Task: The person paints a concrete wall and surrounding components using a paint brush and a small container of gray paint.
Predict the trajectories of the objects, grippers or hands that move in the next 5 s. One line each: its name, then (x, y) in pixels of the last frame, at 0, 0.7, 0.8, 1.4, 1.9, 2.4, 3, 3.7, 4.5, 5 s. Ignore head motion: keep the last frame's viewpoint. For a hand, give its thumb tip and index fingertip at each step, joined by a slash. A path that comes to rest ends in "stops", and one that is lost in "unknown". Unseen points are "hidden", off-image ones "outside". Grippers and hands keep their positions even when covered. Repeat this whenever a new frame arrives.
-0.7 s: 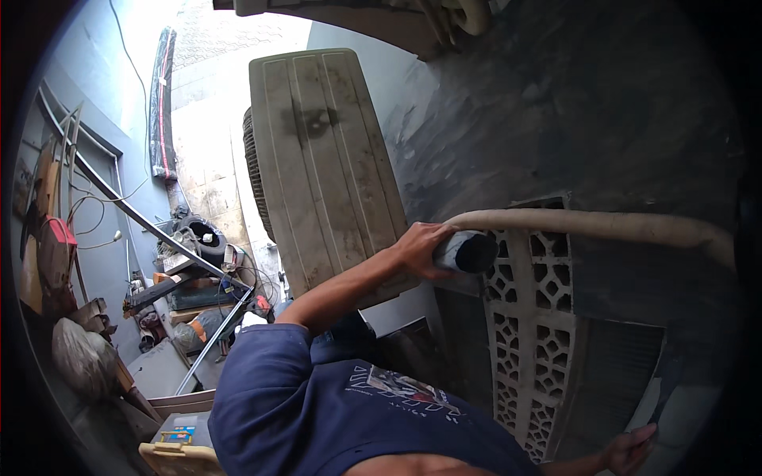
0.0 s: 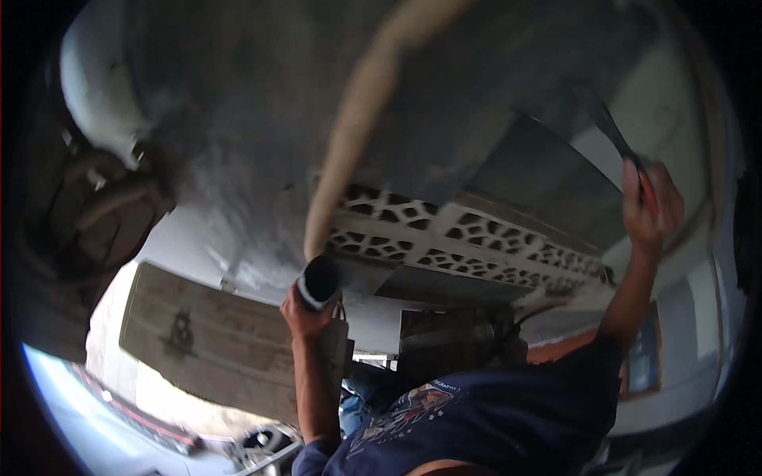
small gray paint container: (318, 283) (313, 276) (309, 276) (326, 305) (346, 319) (362, 329) (355, 337) (330, 323) stops
paint brush with orange handle: (619, 143) (635, 145) (637, 132) (621, 140) (655, 48) outside (520, 0) hidden hidden hidden
left hand: (338, 296)/(305, 276) (329, 288)/(298, 272) (328, 288)/(297, 273) (348, 312)/(315, 304) (367, 326)/(333, 318) (386, 334)/(347, 327) (379, 341)/(337, 334) (347, 325)/(311, 326) stops
right hand: (627, 163)/(640, 165) (637, 162)/(651, 163) (642, 150)/(656, 149) (627, 155)/(639, 158) (640, 45)/(654, 58) outside (508, 9)/(528, 7) unknown

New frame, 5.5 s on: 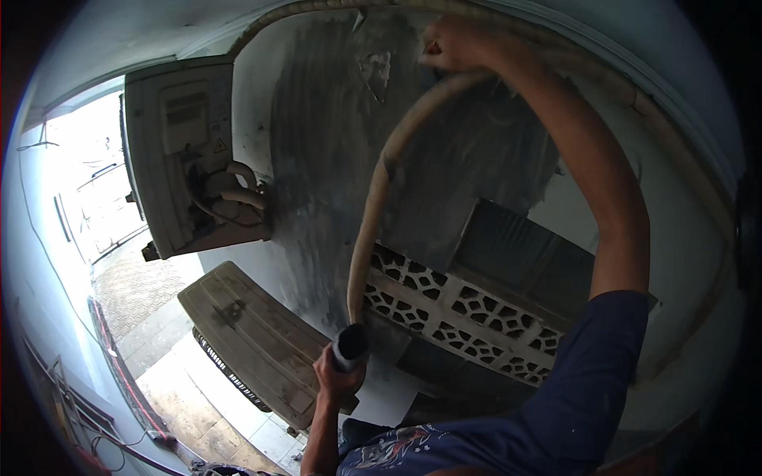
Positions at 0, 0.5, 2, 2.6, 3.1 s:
small gray paint container: (349, 347) (387, 378) (359, 361) (323, 353) (322, 352)
paint brush with orange handle: (431, 57) (418, 22) (425, 46) hidden hidden
left hand: (364, 359)/(341, 341) (403, 399)/(374, 361) (377, 377)/(345, 347) (344, 360)/(310, 344) (339, 360)/(306, 348)
right hand: (422, 56)/(432, 48) (409, 25)/(421, 21) (412, 46)/(429, 42) unknown

